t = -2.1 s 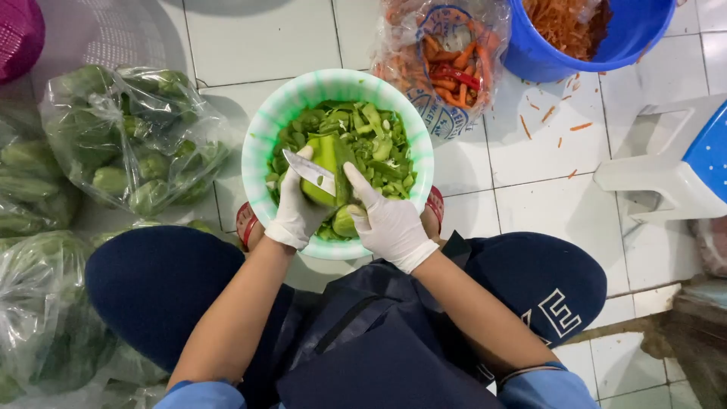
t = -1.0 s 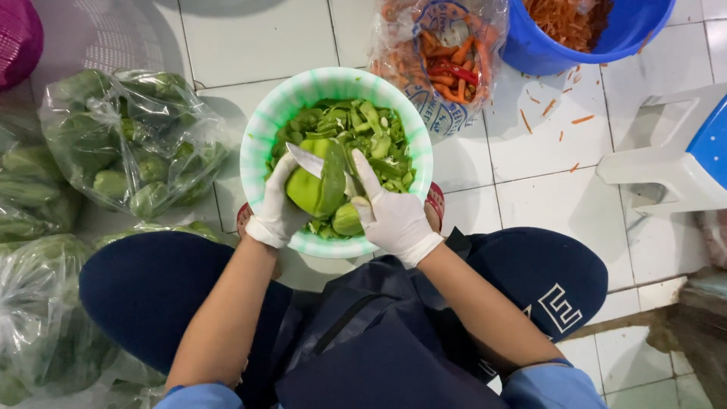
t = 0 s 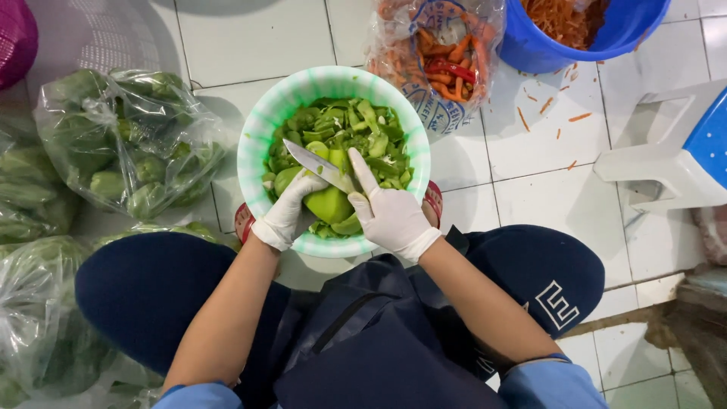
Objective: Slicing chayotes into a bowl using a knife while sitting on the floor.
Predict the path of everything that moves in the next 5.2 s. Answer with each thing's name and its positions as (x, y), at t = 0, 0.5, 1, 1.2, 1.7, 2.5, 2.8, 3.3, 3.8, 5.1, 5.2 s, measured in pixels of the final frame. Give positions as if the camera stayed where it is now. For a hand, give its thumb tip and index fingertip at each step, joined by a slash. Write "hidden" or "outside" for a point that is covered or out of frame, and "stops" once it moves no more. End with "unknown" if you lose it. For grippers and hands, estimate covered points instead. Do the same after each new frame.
knife with pink handle: (332, 175) (363, 161) (322, 188) (321, 185) (325, 171) (329, 176) (327, 173) (325, 170) (316, 180) (339, 149) (342, 154)
large peeled green chayote: (328, 186) (333, 178) (320, 162) (319, 159) (323, 169) (321, 179) (325, 186) (328, 197) (320, 203) (334, 200) (338, 201)
left hand: (330, 182)/(332, 156) (324, 157)/(332, 154) (309, 140)/(321, 143) (307, 145)/(314, 147) (327, 160)/(319, 144) (330, 175)/(323, 156) (336, 183)/(328, 161) (346, 201)/(340, 170) (345, 213)/(338, 177) (349, 225)/(338, 158) (359, 219)/(348, 157)
right hand: (355, 197)/(351, 149) (373, 165)/(359, 177) (349, 210)/(351, 162) (347, 208)/(346, 161) (348, 197)/(353, 149) (356, 202)/(353, 157) (355, 199)/(350, 154) (351, 196)/(346, 156) (351, 203)/(341, 168) (359, 171)/(349, 142) (360, 170)/(353, 137)

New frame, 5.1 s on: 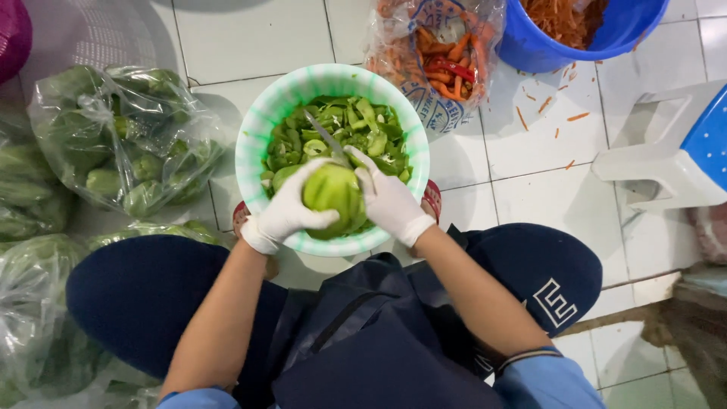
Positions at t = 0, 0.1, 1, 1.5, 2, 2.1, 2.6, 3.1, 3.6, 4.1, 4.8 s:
knife with pink handle: (337, 149) (340, 154) (364, 150) (347, 143) (352, 133) (347, 133) (340, 147) (331, 162) (335, 175) (323, 169) (337, 160)
large peeled green chayote: (333, 200) (337, 201) (319, 171) (317, 170) (323, 147) (317, 147) (317, 148) (318, 149) (315, 147) (313, 150) (326, 148)
left hand: (347, 225)/(337, 158) (358, 220)/(346, 157) (313, 160)/(310, 143) (286, 142)/(315, 139) (296, 131)/(320, 134) (295, 126)/(310, 127) (300, 119)/(298, 116) (308, 118)/(298, 112) (313, 155)/(295, 108) (313, 130)/(299, 124) (327, 141)/(324, 160)
right hand: (358, 171)/(347, 142) (359, 170)/(351, 137) (369, 167)/(363, 143) (328, 169)/(345, 141) (334, 162)/(347, 140) (336, 156)/(342, 136) (360, 165)/(350, 144) (350, 179)/(352, 149) (347, 186)/(352, 146) (322, 178)/(335, 154) (350, 182)/(355, 164)

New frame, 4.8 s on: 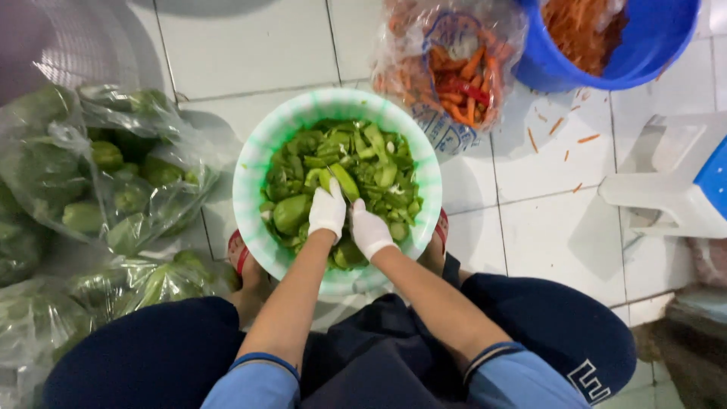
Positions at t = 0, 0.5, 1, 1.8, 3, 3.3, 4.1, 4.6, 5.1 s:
knife with pink handle: (343, 195) (342, 194) (338, 191) (345, 187) (344, 190) (361, 190) (373, 190) (378, 230) (358, 293)
large peeled green chayote: (332, 183) (332, 180) (325, 176) (331, 176) (332, 179) (323, 186) (311, 187) (341, 263) (279, 219)
left hand: (334, 178)/(329, 193) (335, 180)/(327, 193) (339, 175)/(324, 189) (338, 173)/(321, 181) (345, 179)/(320, 181) (341, 180)/(318, 176) (321, 189)/(304, 173) (344, 269)/(347, 237) (260, 203)/(267, 176)
right hand: (357, 221)/(362, 199) (354, 218)/(358, 192) (341, 207)/(353, 185) (350, 205)/(361, 184) (350, 210)/(358, 206) (366, 194)/(374, 195) (378, 218)/(384, 208) (364, 271)/(374, 245) (385, 326)/(363, 280)

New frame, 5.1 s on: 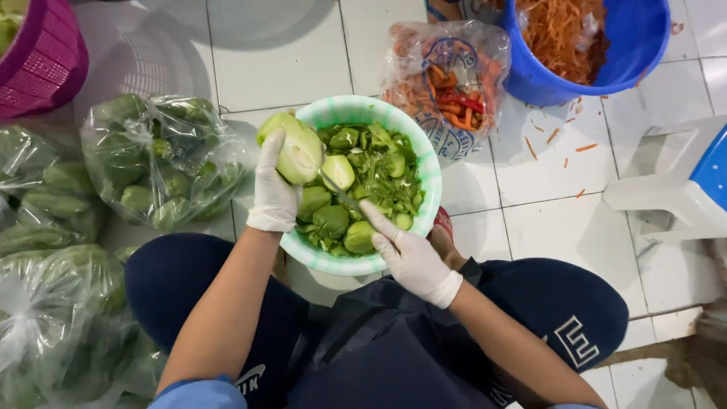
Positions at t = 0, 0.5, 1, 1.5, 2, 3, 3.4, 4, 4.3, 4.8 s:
knife with pink handle: (351, 203) (348, 204) (344, 197) (343, 196) (341, 198) (378, 173) (368, 175) (388, 178) (395, 153) (344, 200)
large peeled green chayote: (292, 148) (309, 151) (310, 151) (316, 163) (313, 169) (330, 186) (336, 184) (356, 203) (345, 184) (304, 158)
left hand: (278, 124)/(286, 118) (309, 138)/(303, 114) (312, 138)/(302, 124) (308, 144)/(305, 141) (306, 152)/(291, 150) (329, 175)/(310, 162) (330, 177)/(315, 164) (349, 201)/(361, 165) (337, 201)/(339, 143) (284, 140)/(285, 127)
right hand: (372, 230)/(356, 196) (376, 238)/(360, 210) (363, 235)/(353, 199) (357, 226)/(350, 197) (356, 241)/(347, 201) (376, 192)/(376, 188) (355, 193)/(361, 198) (367, 195)/(378, 160) (395, 179)/(408, 150) (369, 229)/(355, 200)

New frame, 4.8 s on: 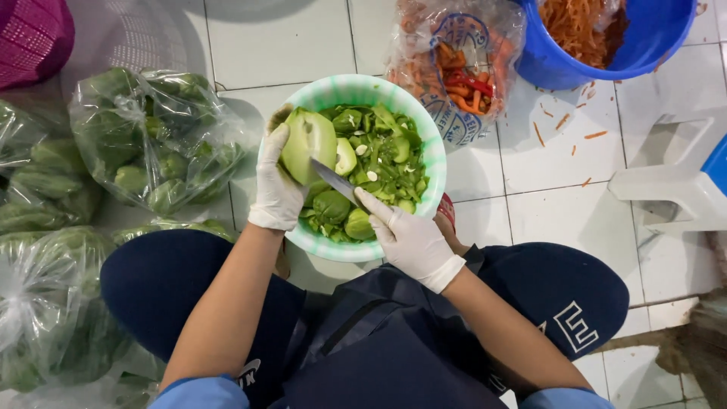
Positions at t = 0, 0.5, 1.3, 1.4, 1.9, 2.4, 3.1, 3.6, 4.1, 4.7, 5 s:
knife with pink handle: (349, 191) (340, 190) (351, 181) (350, 180) (349, 182) (354, 184) (363, 159) (349, 177) (389, 169) (384, 180) (372, 159)
large peeled green chayote: (308, 147) (317, 153) (329, 155) (328, 154) (332, 160) (333, 172) (348, 185) (350, 183) (354, 192) (355, 191) (360, 187)
left hand: (286, 127)/(287, 112) (309, 128)/(307, 111) (305, 131)/(302, 120) (302, 133)/(303, 123) (314, 132)/(321, 122) (324, 136)/(315, 132) (357, 190)/(347, 157) (361, 200)/(352, 161) (355, 200)/(350, 162) (361, 179)/(354, 163) (374, 181)/(362, 166)
right hand: (375, 221)/(361, 191) (358, 226)/(347, 188) (365, 216)/(353, 178) (363, 216)/(353, 177) (362, 217)/(353, 179) (360, 205)/(353, 174) (380, 174)/(394, 142) (360, 198)/(377, 153) (395, 165)/(394, 140) (356, 199)/(371, 166) (364, 192)/(378, 167)

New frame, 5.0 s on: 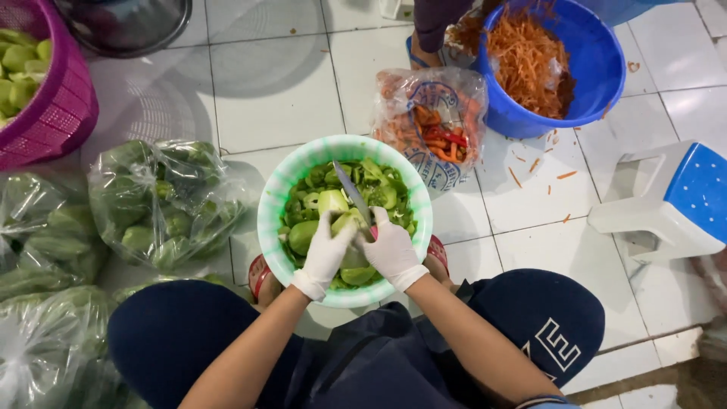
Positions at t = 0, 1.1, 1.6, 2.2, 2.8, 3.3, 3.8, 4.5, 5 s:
knife with pink handle: (359, 204) (372, 210) (366, 218) (377, 213) (389, 212) (342, 227) (347, 217) (347, 224) (345, 230)
large peeled green chayote: (350, 231) (352, 226) (345, 233) (359, 238) (308, 200) (300, 197) (310, 209) (314, 217) (298, 210)
left hand: (362, 224)/(351, 212) (352, 220)/(338, 199) (355, 226)/(339, 208) (372, 257)/(357, 212) (319, 218)/(284, 175) (301, 202)/(278, 161) (316, 215)/(306, 180) (317, 220)/(309, 190) (296, 197)/(291, 177)
right hand: (353, 234)/(365, 212) (358, 229)/(382, 206) (362, 236)/(368, 213) (360, 230)/(380, 216) (388, 215)/(386, 189) (365, 255)/(346, 226) (366, 240)/(347, 215) (370, 247)/(356, 217) (371, 255)/(353, 226)

